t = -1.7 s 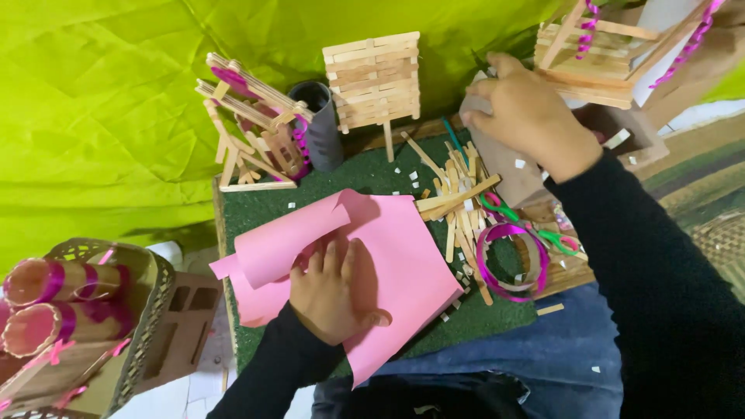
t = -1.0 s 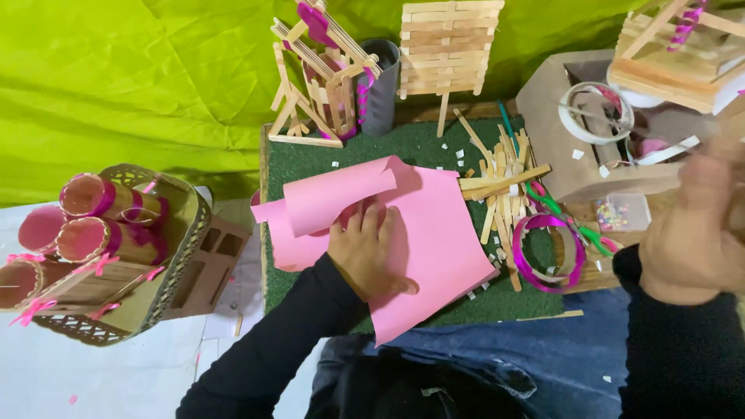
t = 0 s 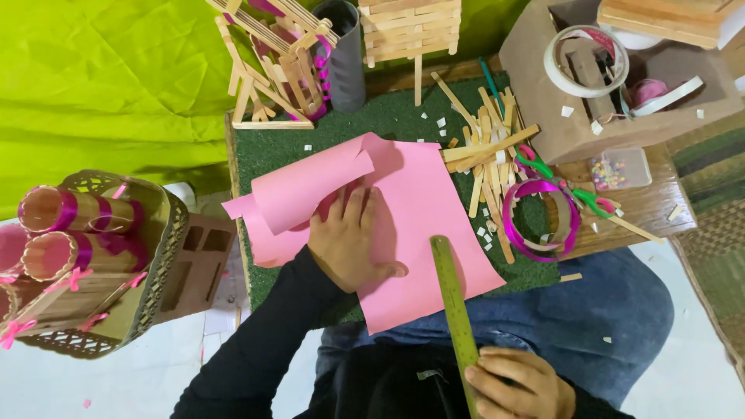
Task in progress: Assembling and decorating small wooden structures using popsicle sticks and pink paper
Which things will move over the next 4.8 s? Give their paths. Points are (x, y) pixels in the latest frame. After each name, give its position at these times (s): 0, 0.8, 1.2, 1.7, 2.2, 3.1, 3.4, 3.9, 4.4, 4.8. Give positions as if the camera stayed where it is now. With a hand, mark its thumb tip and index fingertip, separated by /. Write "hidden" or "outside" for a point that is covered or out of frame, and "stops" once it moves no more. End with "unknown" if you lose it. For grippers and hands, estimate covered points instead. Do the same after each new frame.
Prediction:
pink paper sheet: (372, 225) (366, 221) (368, 217) (367, 217) (364, 224) (362, 227) (366, 229) (355, 227) stops
metal ruler: (458, 320) (420, 254) (416, 234) (412, 226) (408, 236) (407, 238) (409, 239) (408, 233) (409, 225) (410, 225)
pile of loose popsicle sticks: (491, 152) (491, 152) (491, 152) (491, 152) (491, 152) (495, 138) (490, 138) (488, 146) stops
left hand: (405, 269)/(369, 188) (406, 264)/(403, 200) (410, 250)/(393, 178) (413, 237)/(389, 171) (409, 249)/(386, 179) (400, 250)/(386, 185) (400, 248)/(387, 184) (411, 244)/(382, 180) (415, 239)/(381, 174) (417, 241)/(385, 177)
right hand: (470, 384)/(477, 388) (436, 344)/(431, 305) (442, 315)/(431, 290) (437, 311)/(428, 286) (433, 332)/(427, 302) (462, 152)/(463, 149) (457, 166)/(451, 132) (455, 304)/(449, 286) (462, 292)/(468, 278) (460, 292)/(464, 281)

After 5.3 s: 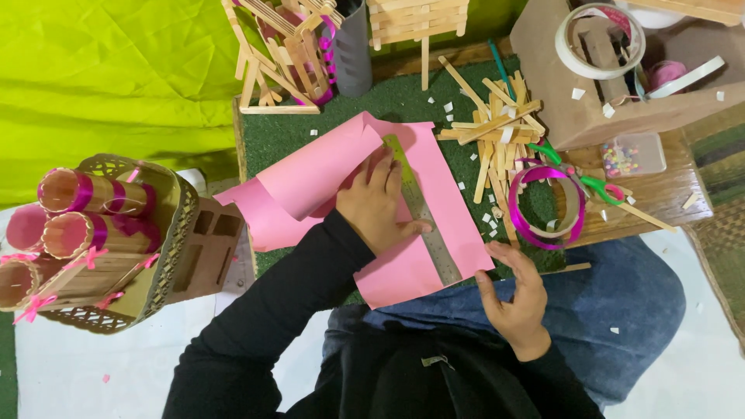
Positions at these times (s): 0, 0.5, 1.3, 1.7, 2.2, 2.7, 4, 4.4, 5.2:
teal pencil: (499, 69) (499, 69) (499, 69) (499, 69) (499, 69) (499, 69) (498, 31) (531, 33) (442, 136)
left hand: (429, 226)/(394, 160) (428, 228)/(396, 161) (427, 228)/(395, 161) (437, 237)/(396, 161) (435, 240)/(398, 162) (438, 239)/(401, 163) (436, 245)/(399, 169) stops
right hand: (477, 275)/(507, 246) (477, 275)/(511, 250) (477, 273)/(509, 249) (496, 278)/(531, 253) (521, 265)/(547, 249) (606, 205)/(616, 183) (509, 55)/(516, 38) (522, 48)/(537, 31) (433, 136)/(433, 133)

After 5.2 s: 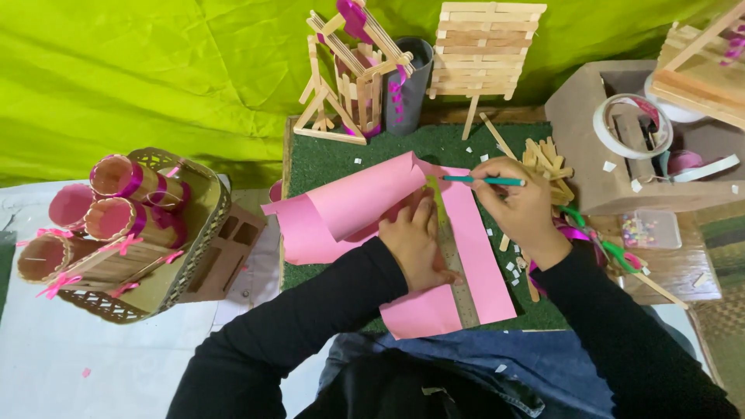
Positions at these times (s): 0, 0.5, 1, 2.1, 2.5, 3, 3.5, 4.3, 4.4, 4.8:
pink paper sheet: (399, 239) (398, 238) (396, 239) (400, 241) (401, 242) (434, 247) (438, 234) (436, 237) (438, 242) (441, 254)
metal ruler: (451, 253) (451, 252) (451, 254) (431, 252) (429, 255) (414, 265) (431, 273) (430, 273) (431, 264) (391, 286)
teal pencil: (483, 180) (477, 194) (521, 333) (542, 229) (515, 262) (529, 259) (537, 229) (554, 324) (557, 324) (565, 329)
left hand: (457, 284)/(431, 208) (455, 283)/(431, 209) (457, 282)/(432, 208) (431, 274)/(431, 205) (430, 280)/(429, 212) (416, 264)/(423, 199) (440, 257)/(415, 200) (421, 220)/(425, 194) (422, 214)/(425, 186) (421, 226)/(420, 215)
right hand: (474, 180)/(476, 177) (471, 195)/(470, 194) (510, 340)/(510, 325) (551, 240)/(551, 217) (497, 265)/(504, 236) (533, 274)/(512, 228) (546, 242)/(524, 208) (513, 316)/(488, 288) (517, 315)/(491, 287) (521, 320)/(499, 293)

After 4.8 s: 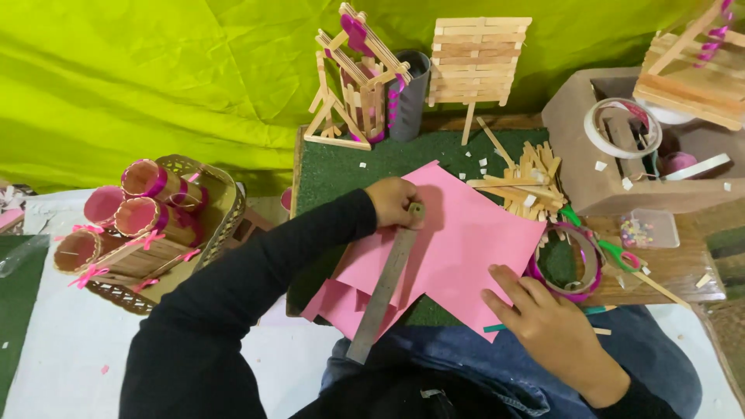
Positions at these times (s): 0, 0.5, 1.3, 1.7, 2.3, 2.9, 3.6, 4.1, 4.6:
pink paper sheet: (433, 250) (424, 248) (443, 239) (397, 241) (405, 254) (418, 258) stops
metal ruler: (387, 283) (316, 267) (400, 255) (410, 301) (405, 263) (401, 232) (397, 234) stops
teal pencil: (549, 319) (549, 317) (580, 275) (525, 156) (402, 172) (462, 182) (457, 181) stops
left hand: (415, 225)/(414, 215) (384, 228)/(386, 216) (410, 192)/(405, 178) (406, 196)/(403, 169) (405, 197)/(405, 184) (406, 209)/(405, 180) (401, 218)/(409, 173) stops
right hand: (509, 313)/(487, 286) (511, 314)/(489, 287) (555, 276)/(519, 245) (509, 126)/(463, 142) (381, 185)/(386, 167) (449, 181)/(437, 169) stops

